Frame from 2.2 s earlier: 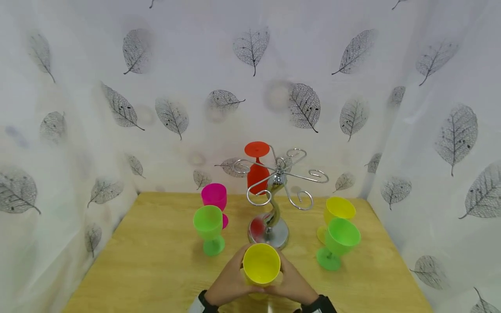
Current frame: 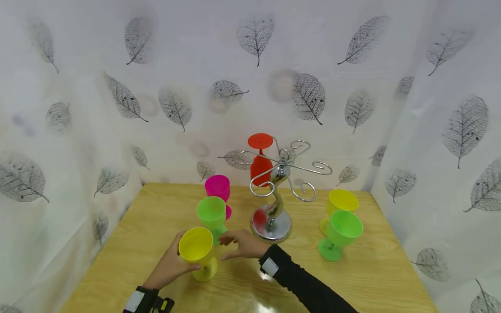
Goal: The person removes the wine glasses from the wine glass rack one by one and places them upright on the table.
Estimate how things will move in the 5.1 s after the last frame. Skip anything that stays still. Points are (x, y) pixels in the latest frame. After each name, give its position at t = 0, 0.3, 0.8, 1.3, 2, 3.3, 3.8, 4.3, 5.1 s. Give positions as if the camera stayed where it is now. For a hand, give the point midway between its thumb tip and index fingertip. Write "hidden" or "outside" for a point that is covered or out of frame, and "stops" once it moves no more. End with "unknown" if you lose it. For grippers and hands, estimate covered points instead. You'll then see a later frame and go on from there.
yellow plastic wine glass: (198, 252) (199, 249) (209, 247) stops
red plastic wine glass: (261, 164) (261, 164) (261, 164) (261, 164) (261, 164) hidden hidden (272, 163) (266, 169)
left hand: (197, 247) (198, 245) (187, 215) (220, 170) (252, 161) unknown
right hand: (219, 249) (252, 220) (274, 209) (277, 206) stops

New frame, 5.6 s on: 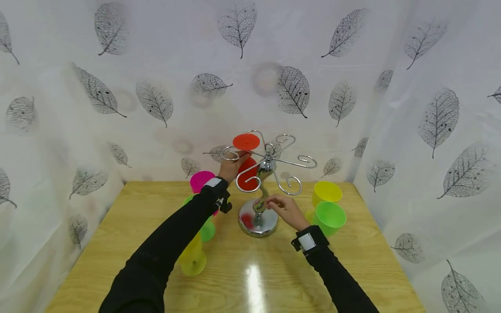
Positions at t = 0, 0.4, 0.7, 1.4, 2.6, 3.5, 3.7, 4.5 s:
red plastic wine glass: (247, 166) (243, 167) (236, 165) (223, 170) (229, 186) (251, 225) (255, 238) (262, 246)
left hand: (250, 154) (244, 153) (234, 152) (218, 152) (225, 168) (254, 209) (262, 218) (260, 219)
right hand: (267, 203) (266, 202) (266, 202) (264, 202) (264, 203) (263, 204) (266, 206) (265, 214)

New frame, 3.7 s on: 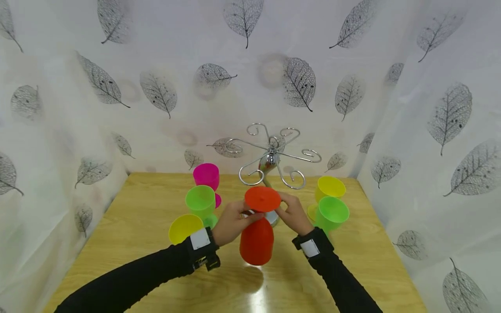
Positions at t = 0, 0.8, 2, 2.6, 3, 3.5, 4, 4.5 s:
red plastic wine glass: (258, 232) (264, 240) (273, 219) (271, 215) (267, 226) (265, 232) (266, 237) (266, 241)
left hand: (265, 212) (263, 213) (260, 223) (260, 210) (263, 216) (262, 223) (263, 229) (263, 236)
right hand: (269, 200) (267, 209) (267, 217) (269, 212) (265, 219) (264, 225) (265, 231) (265, 236)

